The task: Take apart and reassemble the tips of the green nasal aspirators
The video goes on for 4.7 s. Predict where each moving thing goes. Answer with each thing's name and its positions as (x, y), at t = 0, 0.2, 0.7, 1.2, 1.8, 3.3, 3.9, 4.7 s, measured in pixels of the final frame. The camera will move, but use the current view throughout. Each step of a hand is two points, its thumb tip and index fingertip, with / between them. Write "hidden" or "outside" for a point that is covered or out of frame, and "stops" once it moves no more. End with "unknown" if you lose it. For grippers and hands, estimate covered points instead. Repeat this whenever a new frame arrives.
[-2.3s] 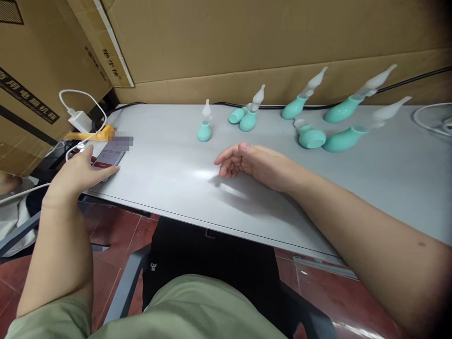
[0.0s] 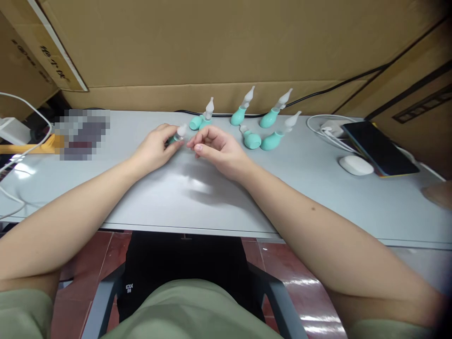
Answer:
green aspirator bulb: (172, 140) (183, 145) (186, 153) (185, 153) (173, 146) (173, 141) (167, 134) (173, 137)
white pointed aspirator tip: (183, 130) (186, 121) (188, 130) (188, 133) (182, 151) (179, 163) stops
clear aspirator connector: (177, 137) (186, 133) (187, 140) (187, 141) (173, 133) (183, 140) (178, 152) (173, 172)
left hand: (182, 142)/(183, 139) (195, 143)/(189, 142) (199, 152)/(191, 148) (200, 149)/(193, 146) (183, 140)/(178, 128) (191, 147)/(191, 142) (182, 129)/(173, 123) (180, 140)/(177, 127)
right hand: (185, 146)/(198, 144) (182, 139)/(194, 125) (174, 122)/(186, 133) (178, 116)/(186, 135) (172, 148)/(182, 149) (175, 129)/(184, 136) (170, 151)/(180, 147) (176, 174)/(167, 171)

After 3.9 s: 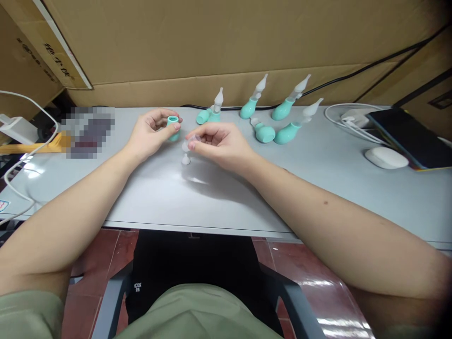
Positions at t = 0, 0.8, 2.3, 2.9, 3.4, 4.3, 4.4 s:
clear aspirator connector: (186, 146) (180, 169) (185, 132) stops
left hand: (188, 124)/(178, 119) (185, 136)/(182, 123) (197, 144)/(189, 132) (199, 147)/(188, 136) (200, 138)/(189, 136) (199, 138)/(193, 135) (198, 136)/(194, 132)
right hand: (176, 148)/(187, 143) (182, 171)/(172, 169) (177, 132)/(190, 137) (178, 133)/(192, 140) (182, 131)/(190, 137) (178, 136)/(194, 133) (178, 135)/(192, 133)

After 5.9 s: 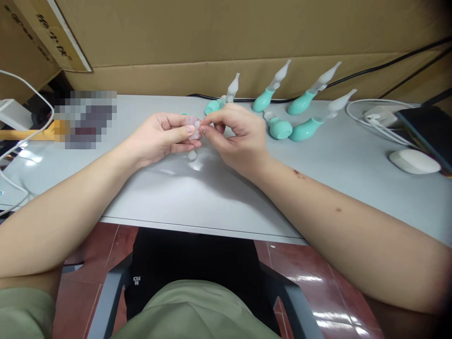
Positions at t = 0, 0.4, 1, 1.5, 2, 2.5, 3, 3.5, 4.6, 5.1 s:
clear aspirator connector: (194, 128) (195, 132) (196, 133) (195, 130) (195, 132) (195, 132) (195, 134) (196, 135) (193, 136) (191, 138)
tiny white valve cap: (198, 124) hidden hidden hidden hidden hidden hidden hidden (198, 135) (197, 137)
left hand: (211, 126)/(200, 132) (212, 131)/(200, 136) (212, 134)/(200, 138) (209, 128)/(199, 134) (206, 128)/(199, 133) (206, 129)/(199, 134) (208, 129)/(197, 137) (208, 137)/(201, 140) (202, 141)/(196, 141) (196, 143)/(193, 143)
right hand: (202, 123)/(201, 134) (194, 126)/(204, 134) (194, 129)/(206, 134) (199, 122)/(201, 131) (189, 124)/(201, 135) (188, 122)/(205, 132) (196, 131)/(207, 137) (189, 134)/(205, 136) (190, 135)/(202, 139) (185, 138)/(202, 140)

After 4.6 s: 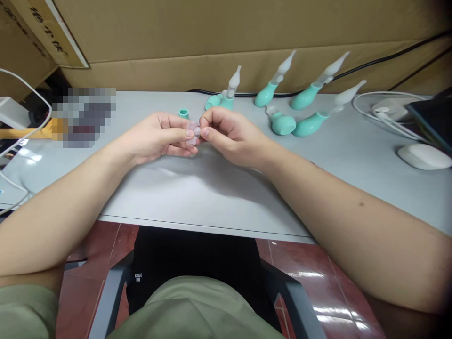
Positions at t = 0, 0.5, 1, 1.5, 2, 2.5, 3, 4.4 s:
clear aspirator connector: (193, 133) (191, 135) (190, 126) (189, 126) (189, 124) (189, 122) (188, 120) (181, 138)
tiny white valve cap: (197, 131) (196, 134) (196, 122) (196, 124) (196, 126) (196, 124) (195, 122) hidden
left hand: (202, 137)/(196, 138) (195, 140)/(192, 140) (202, 129)/(194, 126) (201, 133)/(191, 128) (200, 136)/(193, 127) (206, 137)/(195, 125) (200, 134)/(190, 123) (181, 147)/(178, 140)
right hand: (189, 131)/(201, 135) (184, 135)/(202, 136) (183, 123)/(197, 125) (181, 122)/(197, 128) (184, 122)/(201, 131) (180, 124)/(194, 122) (189, 117)/(198, 127) (188, 147)/(189, 152)

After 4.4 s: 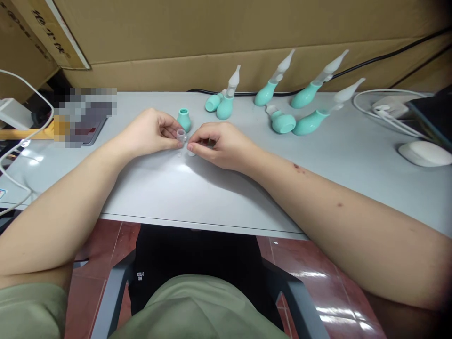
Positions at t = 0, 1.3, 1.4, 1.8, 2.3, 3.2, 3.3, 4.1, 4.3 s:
white pointed aspirator tip: (191, 151) (196, 124) (196, 125) (198, 131) (195, 118) (196, 126) (194, 128) (175, 160) (177, 160)
left hand: (182, 146)/(179, 139) (202, 138)/(196, 121) (201, 135)/(196, 123) (203, 141)/(194, 131) (205, 125)/(195, 121) (200, 133)/(199, 128) (199, 134)/(199, 131) (170, 161)/(170, 163) (173, 162)/(171, 164)
right hand: (189, 147)/(190, 151) (183, 127)/(196, 125) (182, 129)/(196, 128) (183, 140)/(201, 129) (187, 118)/(189, 125) (181, 128)/(203, 125) (187, 131)/(204, 124) (188, 163)/(185, 163) (189, 163)/(186, 163)

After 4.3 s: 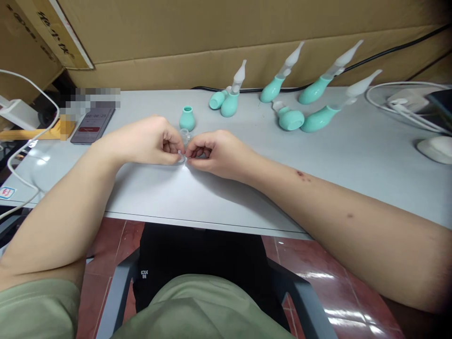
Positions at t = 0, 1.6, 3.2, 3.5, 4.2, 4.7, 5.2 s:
green aspirator bulb: (230, 105) (230, 105) (223, 103) (218, 105) (222, 105) (225, 99) (218, 119)
white aspirator tip with clear connector: (239, 77) (239, 77) (261, 76) (257, 82) (270, 75) (250, 101) (238, 113)
right hand: (192, 162)/(189, 161) (195, 143)/(196, 145) (230, 76)/(250, 74) (232, 62)/(244, 97) (257, 34)/(257, 83) (206, 111)/(226, 97) (208, 125)/(223, 121)

